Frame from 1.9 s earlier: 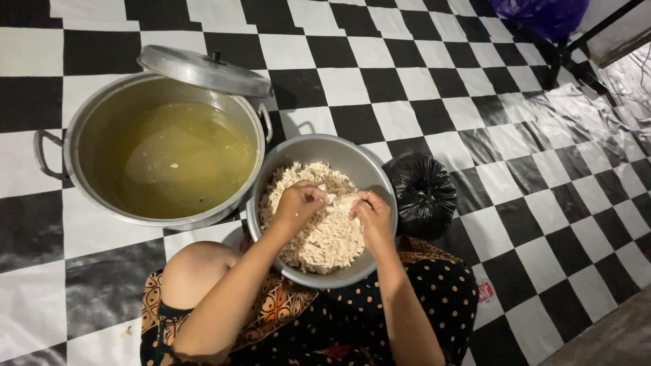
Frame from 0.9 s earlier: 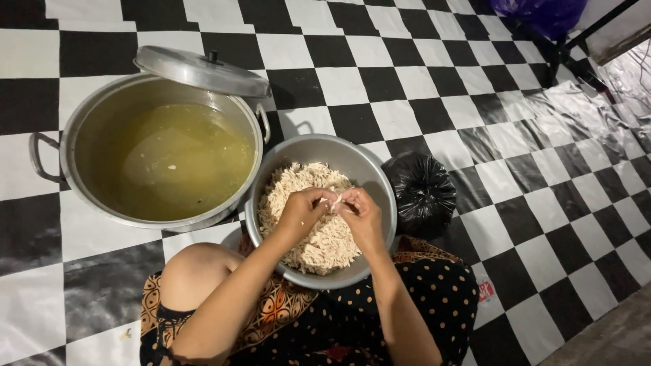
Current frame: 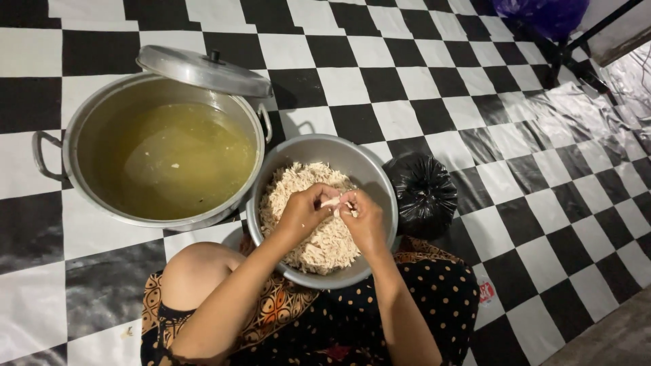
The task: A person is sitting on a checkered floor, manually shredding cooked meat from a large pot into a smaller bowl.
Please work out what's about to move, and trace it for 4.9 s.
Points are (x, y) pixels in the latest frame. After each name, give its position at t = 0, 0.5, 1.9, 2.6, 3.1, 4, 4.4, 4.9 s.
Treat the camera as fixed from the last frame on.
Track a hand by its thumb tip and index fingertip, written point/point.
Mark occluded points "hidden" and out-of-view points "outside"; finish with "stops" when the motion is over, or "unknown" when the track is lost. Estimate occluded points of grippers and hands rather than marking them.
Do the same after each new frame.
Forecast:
left hand: (334, 212)/(337, 196) (335, 209)/(338, 197) (337, 210)/(339, 195) (331, 208)/(335, 191) (329, 213)/(336, 191) (334, 210)/(331, 184) (336, 211)/(332, 180) (332, 209)/(329, 177)

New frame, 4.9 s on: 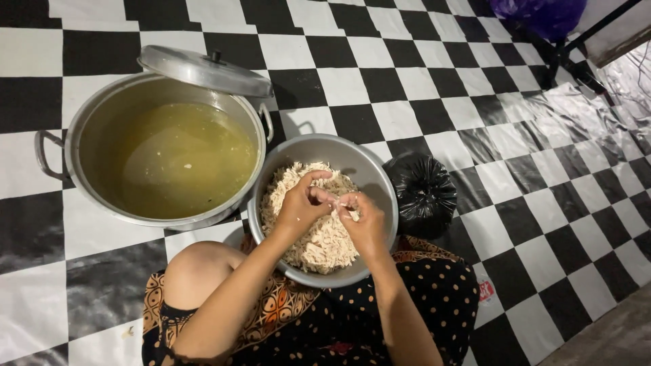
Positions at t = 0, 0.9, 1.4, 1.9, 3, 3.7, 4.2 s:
piece of pale cooked chicken: (338, 203) (340, 204) (346, 202) (330, 214) (338, 205) (344, 204) (344, 206)
left hand: (335, 208)/(332, 176) (333, 211)/(333, 205) (319, 211)/(321, 195) (320, 220)/(322, 217) (338, 218)/(333, 214) (337, 214)/(337, 212) (336, 215)/(329, 208)
right hand: (343, 211)/(344, 202) (348, 213)/(346, 193) (356, 210)/(352, 203) (353, 220)/(344, 212) (342, 215)/(344, 198) (357, 210)/(355, 198) (352, 213)/(353, 195)

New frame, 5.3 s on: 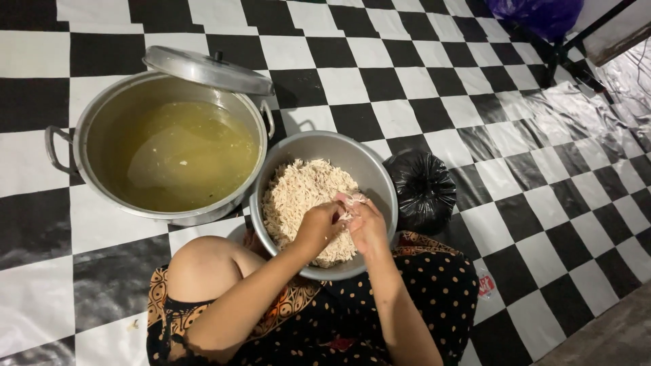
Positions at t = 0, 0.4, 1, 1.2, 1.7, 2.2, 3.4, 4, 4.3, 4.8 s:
piece of pale cooked chicken: (348, 208) (341, 206) (342, 203) (337, 202) (331, 209) (302, 229) (324, 214) (327, 219) (323, 212) (324, 215)
left hand: (343, 225)/(341, 217) (339, 212)/(341, 194) (338, 211)/(335, 182) (329, 209)/(322, 178) (328, 213)/(322, 181) (289, 213)/(282, 212) (318, 221)/(313, 192) (319, 230)/(319, 216) (315, 219)/(314, 213) (326, 225)/(319, 216)
right hand: (353, 202)/(355, 198) (346, 215)/(347, 201) (346, 206)/(347, 196) (346, 207)/(343, 200) (333, 214)/(333, 206) (309, 234)/(312, 239) (326, 220)/(322, 210) (326, 207)/(327, 203) (340, 208)/(337, 202) (338, 224)/(330, 210)

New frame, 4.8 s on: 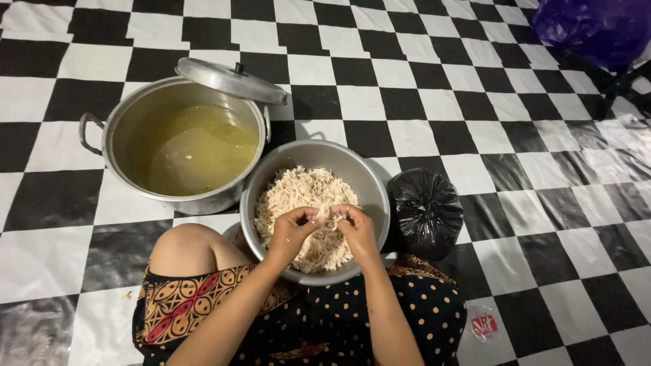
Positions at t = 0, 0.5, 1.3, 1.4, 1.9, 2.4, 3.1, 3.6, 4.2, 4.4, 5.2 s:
piece of pale cooked chicken: (325, 215) (325, 219) (327, 221) (321, 222) (320, 220) (324, 219) (332, 207) (326, 214) (343, 204) (341, 199) (349, 206)
left hand: (326, 224)/(320, 215) (323, 225)/(319, 219) (321, 228)/(317, 221) (319, 228)/(316, 220) (318, 225)/(318, 222) (320, 227)/(320, 224) (312, 220)/(312, 215) (309, 216)/(312, 209) (338, 214)/(342, 212) (335, 207)/(336, 206) (332, 221)/(335, 216)
right hand: (339, 226)/(333, 211) (330, 220)/(336, 208) (340, 221)/(335, 213) (328, 227)/(327, 219) (329, 229)/(328, 221) (330, 225)/(331, 218) (355, 213)/(351, 204) (341, 221)/(337, 215) (344, 210)/(345, 198) (345, 204)/(342, 195) (350, 205)/(353, 191)

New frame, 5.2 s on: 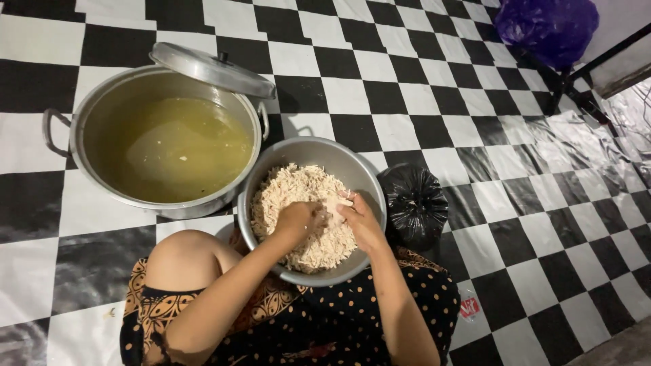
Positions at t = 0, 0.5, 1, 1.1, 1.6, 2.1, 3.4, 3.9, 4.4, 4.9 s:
piece of pale cooked chicken: (338, 206) (348, 202) (330, 204) (340, 203) (328, 204) (325, 202) (325, 201) (328, 205) (326, 203) (322, 200)
left hand: (321, 222)/(323, 216) (316, 203)/(317, 199) (317, 207)/(318, 199) (317, 204)/(316, 194) (323, 211)/(325, 193) (317, 210)/(320, 180) (317, 209)/(320, 201) (321, 212)/(322, 204) (319, 209)/(323, 199) (319, 205)/(319, 193)
right hand: (339, 205)/(341, 192) (352, 205)/(353, 195) (336, 207)/(334, 192) (349, 211)/(344, 198) (333, 208)/(331, 194) (339, 211)/(330, 201) (350, 214)/(346, 204) (333, 212)/(336, 205) (329, 213)/(331, 206) (326, 215)/(327, 204)

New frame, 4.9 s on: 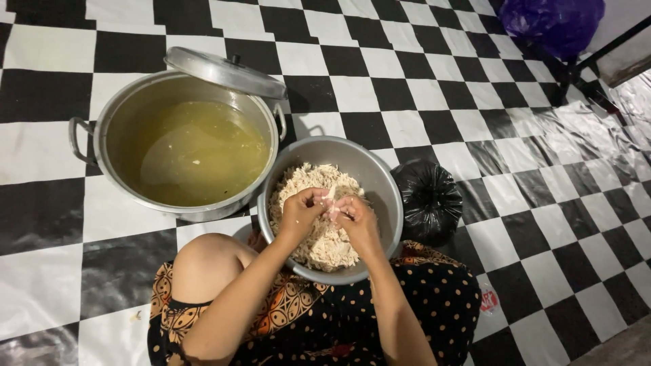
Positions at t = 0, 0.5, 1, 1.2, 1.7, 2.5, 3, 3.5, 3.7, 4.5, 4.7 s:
left hand: (329, 206)/(328, 194) (328, 207)/(331, 194) (326, 210)/(330, 188) (334, 216)/(334, 192) (327, 210)/(332, 183) (324, 208)/(325, 205) (327, 216)/(330, 209) (327, 211)/(328, 204) stops
right hand: (336, 216)/(337, 205) (354, 206)/(351, 196) (345, 208)/(346, 201) (337, 209)/(342, 200) (338, 217)/(337, 206) (344, 219)/(344, 207) (343, 210)/(339, 201) (331, 211)/(335, 196) (341, 205)/(340, 195) (343, 207)/(343, 195) (345, 211)/(341, 199)

